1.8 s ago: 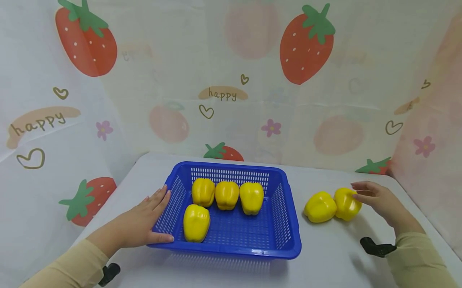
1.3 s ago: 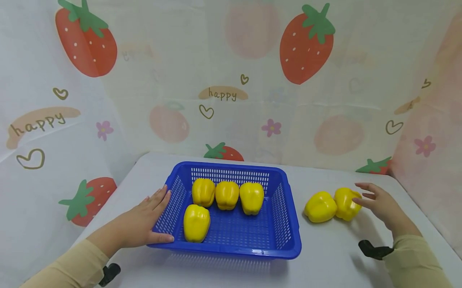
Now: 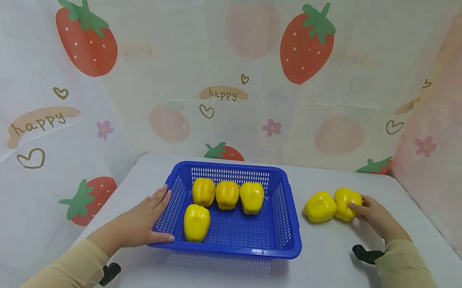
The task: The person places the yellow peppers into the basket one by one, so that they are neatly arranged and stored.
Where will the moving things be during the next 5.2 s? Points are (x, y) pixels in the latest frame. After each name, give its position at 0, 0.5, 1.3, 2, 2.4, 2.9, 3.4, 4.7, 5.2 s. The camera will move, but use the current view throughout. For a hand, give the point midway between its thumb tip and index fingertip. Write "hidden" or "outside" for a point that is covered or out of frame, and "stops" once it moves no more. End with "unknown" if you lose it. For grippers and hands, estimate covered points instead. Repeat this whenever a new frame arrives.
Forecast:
yellow bell pepper: (347, 204) (346, 205) (348, 205) (340, 194) (338, 188) (324, 186) (306, 187) (250, 198) (240, 202)
right hand: (340, 195) (338, 196) (340, 195) (333, 185) (329, 178) (317, 177) (300, 178) (246, 188) (236, 193)

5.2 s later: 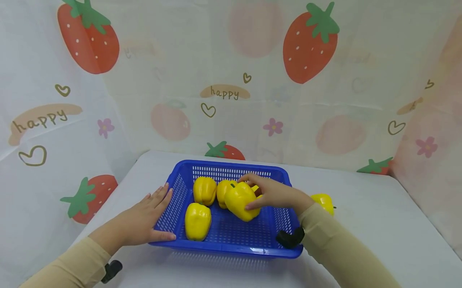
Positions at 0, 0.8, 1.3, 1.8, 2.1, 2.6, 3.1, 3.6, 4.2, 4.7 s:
yellow bell pepper: (242, 201) (233, 215) (234, 226) (232, 225) (229, 226) (226, 226) stops
right hand: (238, 192) (229, 204) (229, 213) (229, 213) (229, 213) (228, 212) (228, 211) (230, 206) (240, 194) (256, 185)

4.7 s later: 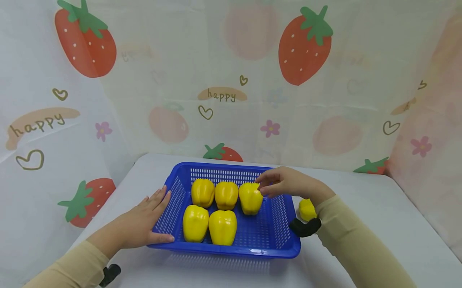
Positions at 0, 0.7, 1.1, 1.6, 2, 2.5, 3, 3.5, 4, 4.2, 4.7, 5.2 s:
right hand: (253, 186) (278, 179) (295, 179) (312, 186) (322, 193) (326, 198) (324, 202) (319, 206) (315, 203) (315, 202) (309, 200) (307, 199)

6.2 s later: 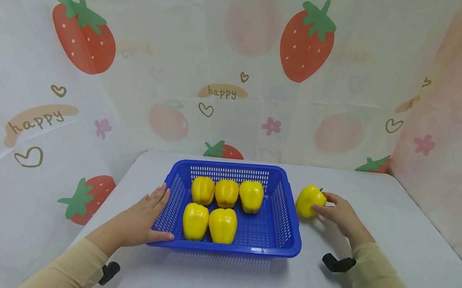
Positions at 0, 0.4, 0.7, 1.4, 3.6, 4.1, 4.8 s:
yellow bell pepper: (311, 201) (314, 190) (312, 181) (298, 164) (250, 207) (251, 218) (255, 229)
right hand: (307, 195) (310, 185) (309, 175) (294, 160) (247, 197) (248, 206) (250, 215)

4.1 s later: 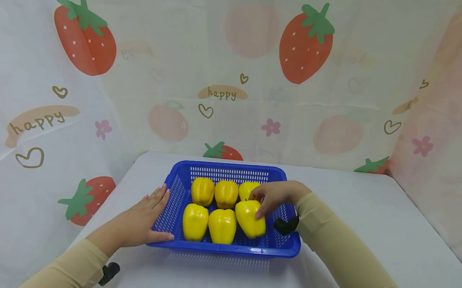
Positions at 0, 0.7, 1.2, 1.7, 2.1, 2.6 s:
yellow bell pepper: (250, 218) (254, 229) (256, 230) (251, 228) stops
right hand: (248, 206) (250, 215) (252, 216) (251, 214) (252, 214) (251, 205)

